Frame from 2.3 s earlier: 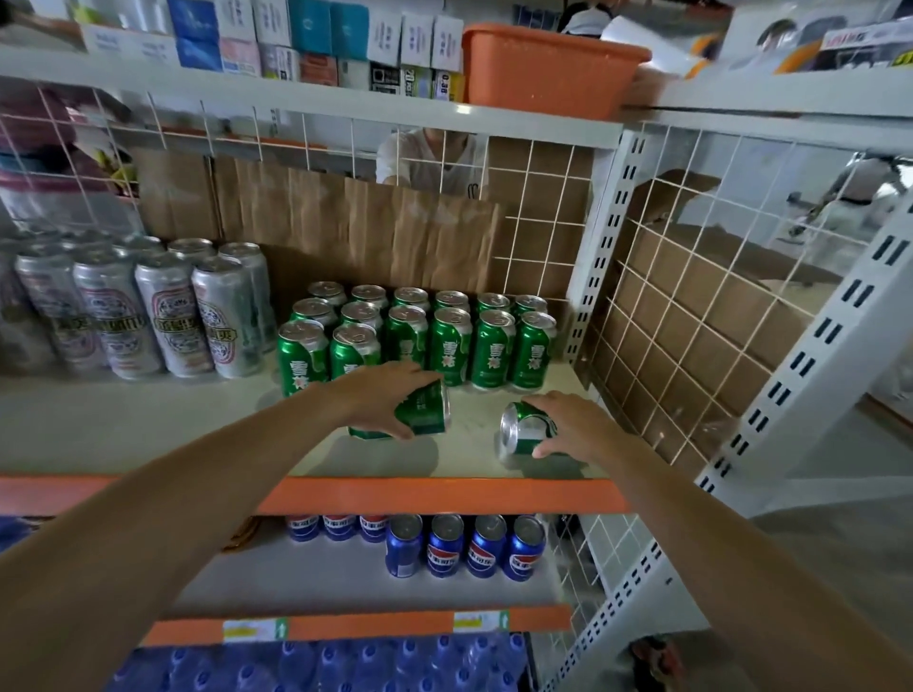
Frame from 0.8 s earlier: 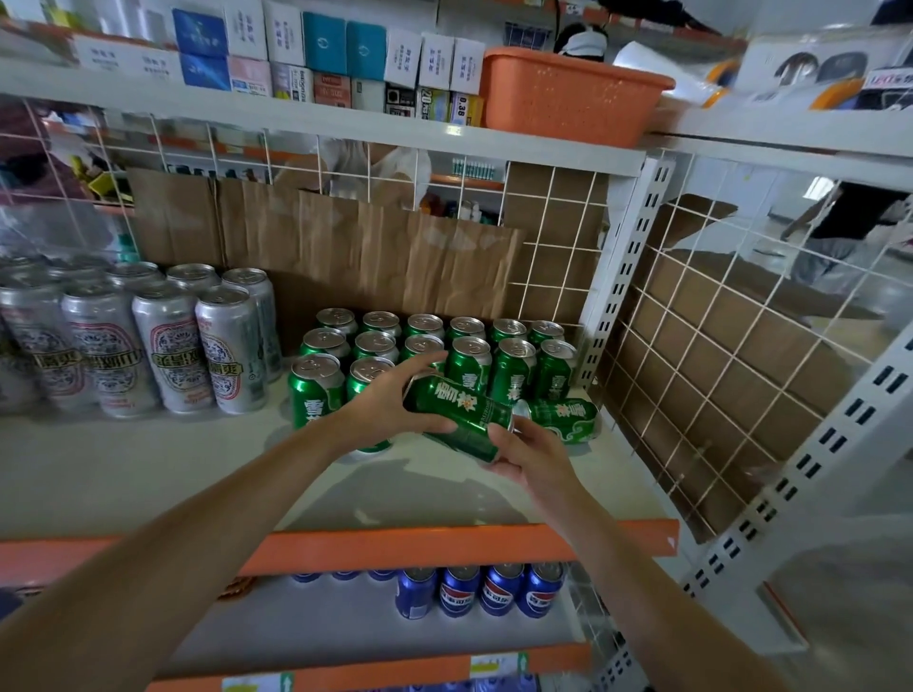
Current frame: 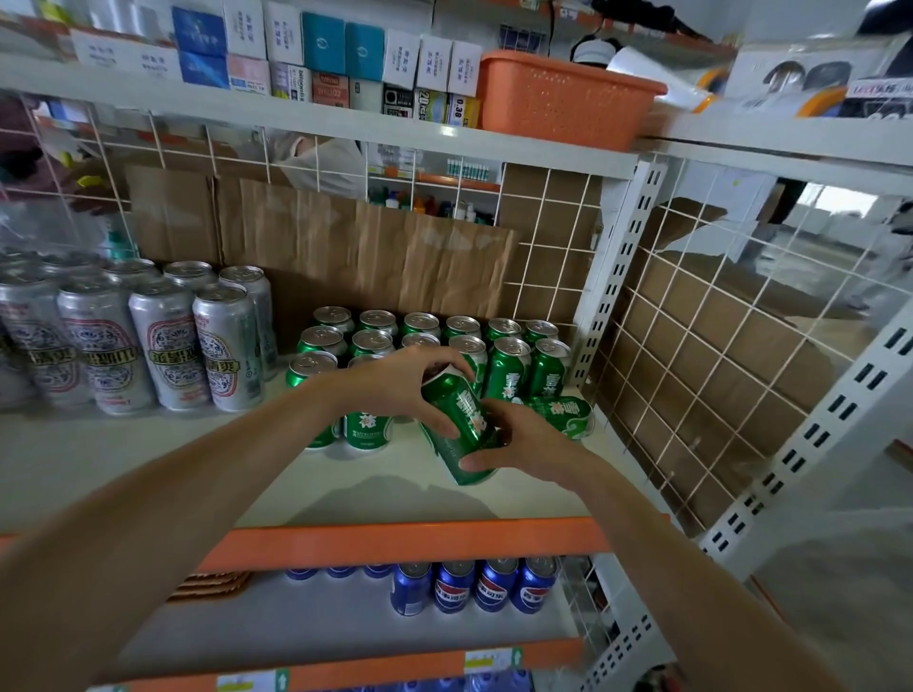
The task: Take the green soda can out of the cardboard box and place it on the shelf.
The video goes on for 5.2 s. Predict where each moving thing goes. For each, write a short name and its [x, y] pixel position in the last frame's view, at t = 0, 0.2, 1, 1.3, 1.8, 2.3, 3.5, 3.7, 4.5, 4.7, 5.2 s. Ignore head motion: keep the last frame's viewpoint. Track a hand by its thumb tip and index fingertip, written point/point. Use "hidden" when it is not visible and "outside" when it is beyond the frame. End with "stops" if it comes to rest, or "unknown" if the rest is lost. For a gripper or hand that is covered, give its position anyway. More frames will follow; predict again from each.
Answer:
green soda can: [459, 425] [461, 429] [462, 403] [463, 405] [464, 402] [459, 406] [421, 398] [420, 397] [420, 402] [423, 410] [423, 397]
left hand: [458, 431]/[476, 377] [461, 434]/[486, 369] [478, 385]/[472, 354] [474, 380]/[482, 357] [473, 378]/[482, 344] [477, 369]/[479, 346] [441, 385]/[439, 351] [437, 386]/[439, 351] [435, 390]/[432, 343] [445, 398]/[449, 350] [445, 497]/[449, 467]
right hand: [455, 463]/[454, 416] [459, 467]/[456, 419] [452, 443]/[461, 401] [469, 455]/[462, 407] [451, 449]/[468, 405] [444, 449]/[474, 406] [464, 483]/[477, 446] [467, 483]/[477, 447] stops

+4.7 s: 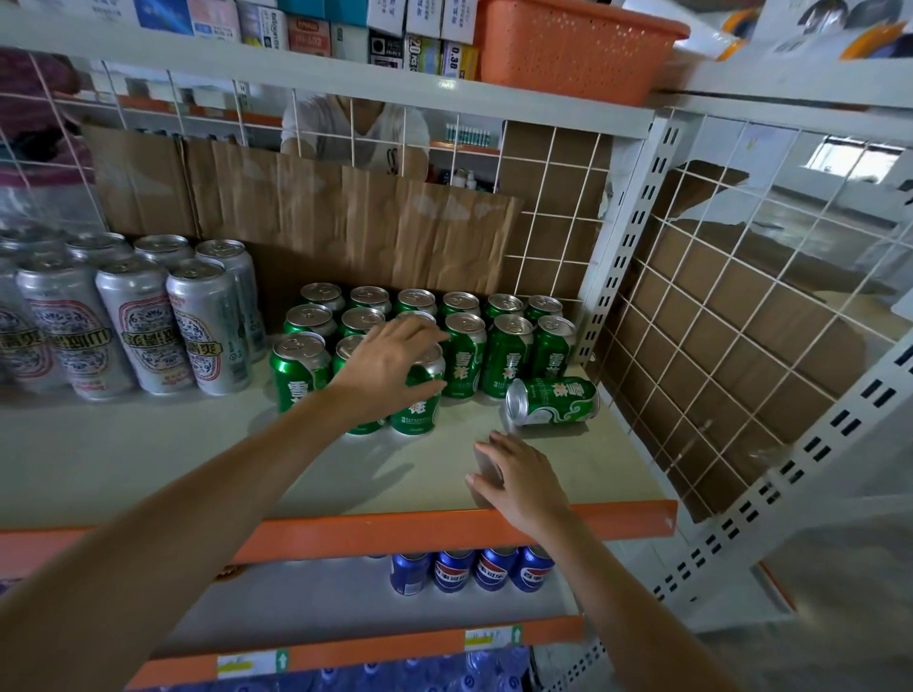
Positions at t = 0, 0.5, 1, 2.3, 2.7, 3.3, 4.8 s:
green soda can: [552, 401] [552, 401] [552, 401] [532, 413] [492, 440] [475, 443] [482, 425]
left hand: [441, 382]/[445, 330] [441, 486]/[446, 453] [427, 488]/[441, 452] [446, 488]/[444, 439] [461, 468]/[462, 397] [468, 478]/[457, 412] [484, 468]/[467, 404]
right hand: [467, 470]/[475, 434] [467, 469]/[474, 437] [512, 438]/[516, 411] [529, 440]/[532, 377] [494, 465]/[491, 395] [475, 472]/[486, 389] [488, 409]/[506, 356]

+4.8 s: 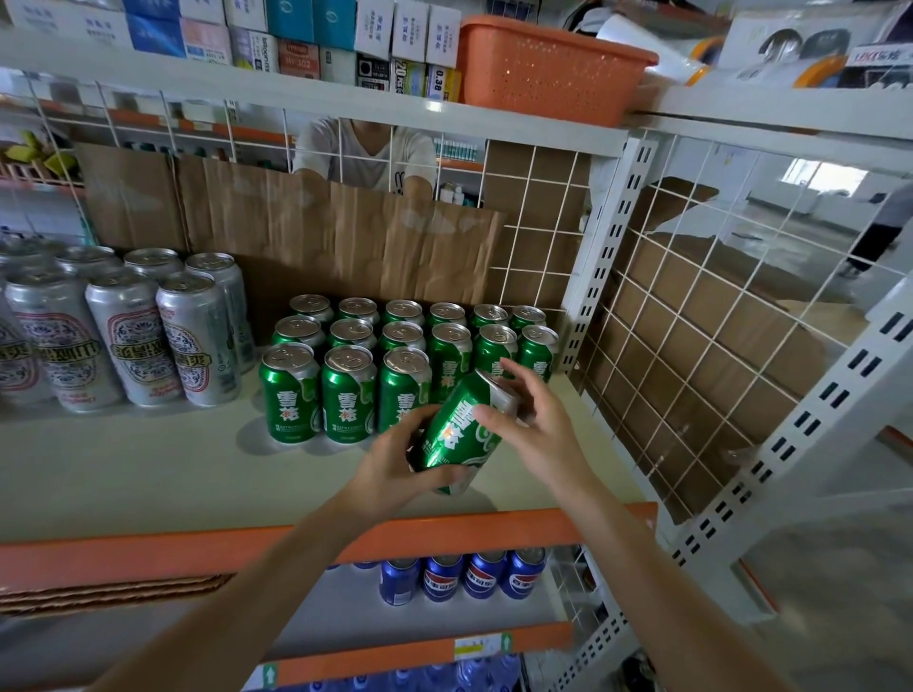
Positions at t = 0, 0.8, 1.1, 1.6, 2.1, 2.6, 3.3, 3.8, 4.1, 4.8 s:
green soda can: [465, 429] [464, 422] [463, 421] [463, 415] [469, 416] [463, 412] [472, 413] [464, 407] [458, 401] [455, 395]
left hand: [468, 472]/[453, 411] [476, 486]/[468, 426] [480, 486]/[465, 424] [485, 474]/[456, 423] [476, 474]/[459, 419] [476, 471]/[454, 416] [429, 504]/[428, 458] [416, 506]/[422, 464] [414, 502]/[420, 464] [411, 500]/[420, 464]
right hand: [472, 414]/[489, 364] [468, 411]/[467, 381] [475, 416]/[473, 379] [457, 427]/[469, 378] [468, 431]/[474, 383] [469, 434]/[475, 378] [469, 433]/[484, 381] [457, 425]/[474, 380] [452, 420]/[471, 374] [448, 416]/[470, 370]

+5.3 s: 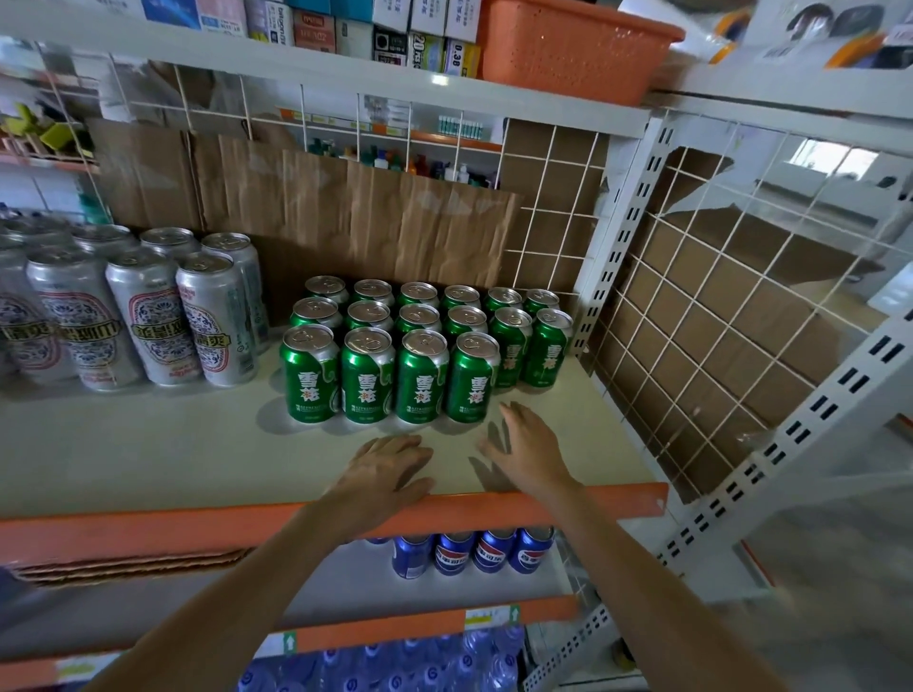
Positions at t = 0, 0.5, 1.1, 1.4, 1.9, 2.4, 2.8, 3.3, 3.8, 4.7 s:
left hand: [431, 481]/[434, 443] [407, 505]/[410, 452] [415, 601]/[394, 549] outside/[334, 657] outside outside outside outside outside outside
right hand: [476, 435]/[500, 397] [459, 481]/[483, 438] [468, 568]/[469, 506] [429, 664]/[424, 577] outside outside outside outside outside outside

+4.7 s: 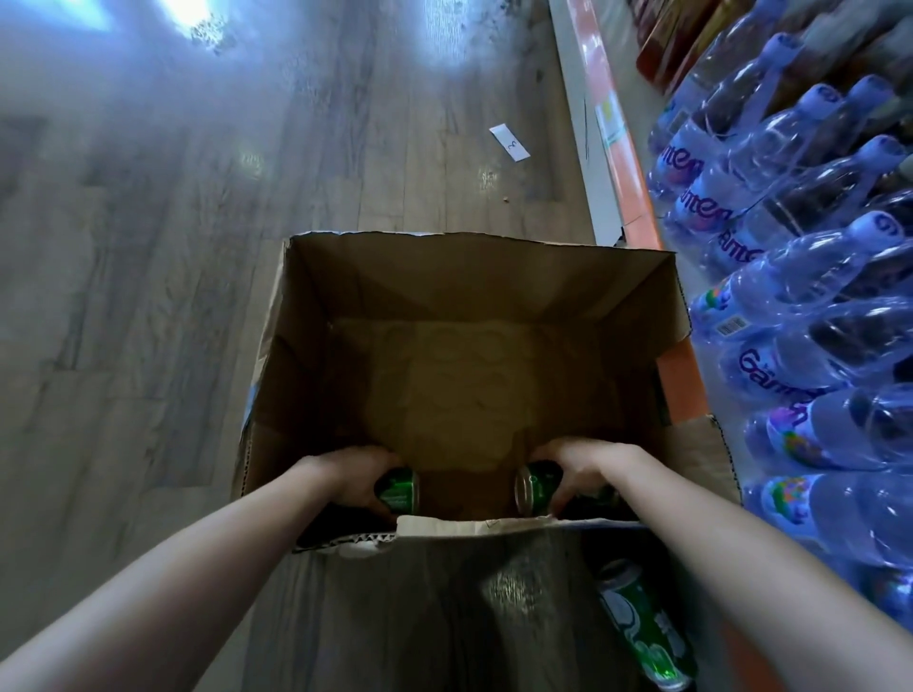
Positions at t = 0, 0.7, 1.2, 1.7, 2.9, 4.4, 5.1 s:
green soda can: [378, 491] [356, 408] hidden hidden hidden hidden hidden
green soda can: [562, 488] [675, 402] hidden hidden hidden hidden hidden
left hand: [397, 518]/[411, 466] [417, 445]/[432, 346] unknown
right hand: [549, 512]/[527, 454] [636, 441]/[599, 341] unknown

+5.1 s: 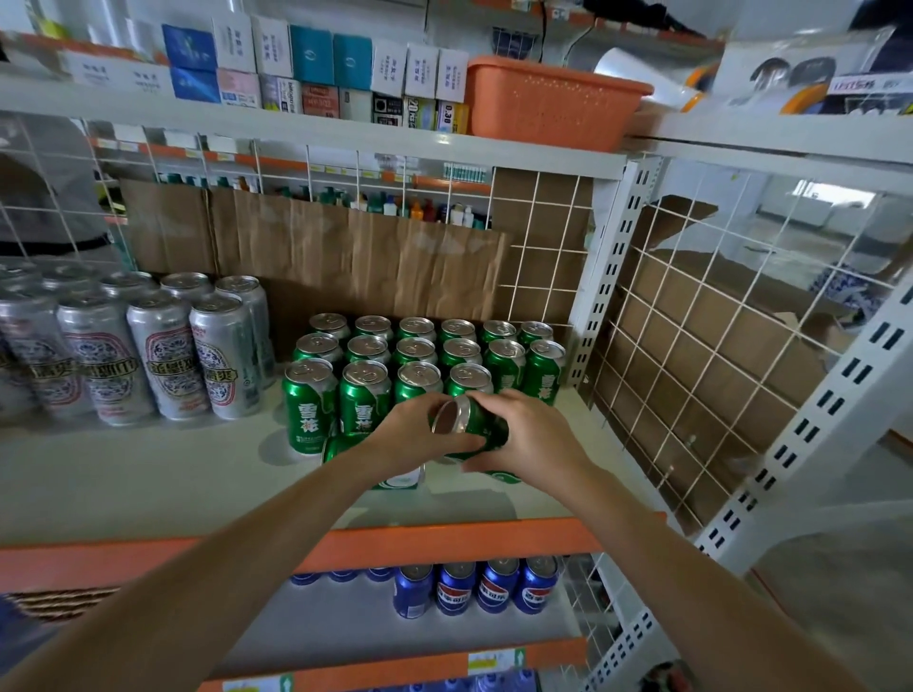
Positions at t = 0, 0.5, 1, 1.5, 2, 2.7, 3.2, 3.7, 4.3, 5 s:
green soda can: [479, 432] [481, 411] [490, 407] [488, 414] [499, 402] [503, 406] [507, 409] [529, 415] [537, 420] [514, 410]
left hand: [481, 437]/[463, 415] [469, 409]/[445, 403] [472, 421]/[449, 383] [477, 446]/[475, 402] [509, 429]/[489, 404] [511, 450]/[499, 412] [513, 455]/[508, 419] [528, 464]/[525, 426] [512, 521]/[504, 483] [495, 511]/[501, 487]
right hand: [454, 464]/[462, 385] [499, 438]/[509, 387] [511, 421]/[517, 385] [504, 417]/[501, 358] [494, 397]/[513, 362] [505, 408]/[512, 366] [517, 399]/[523, 353] [529, 413]/[529, 371] [536, 430]/[542, 385] [519, 423]/[523, 375]

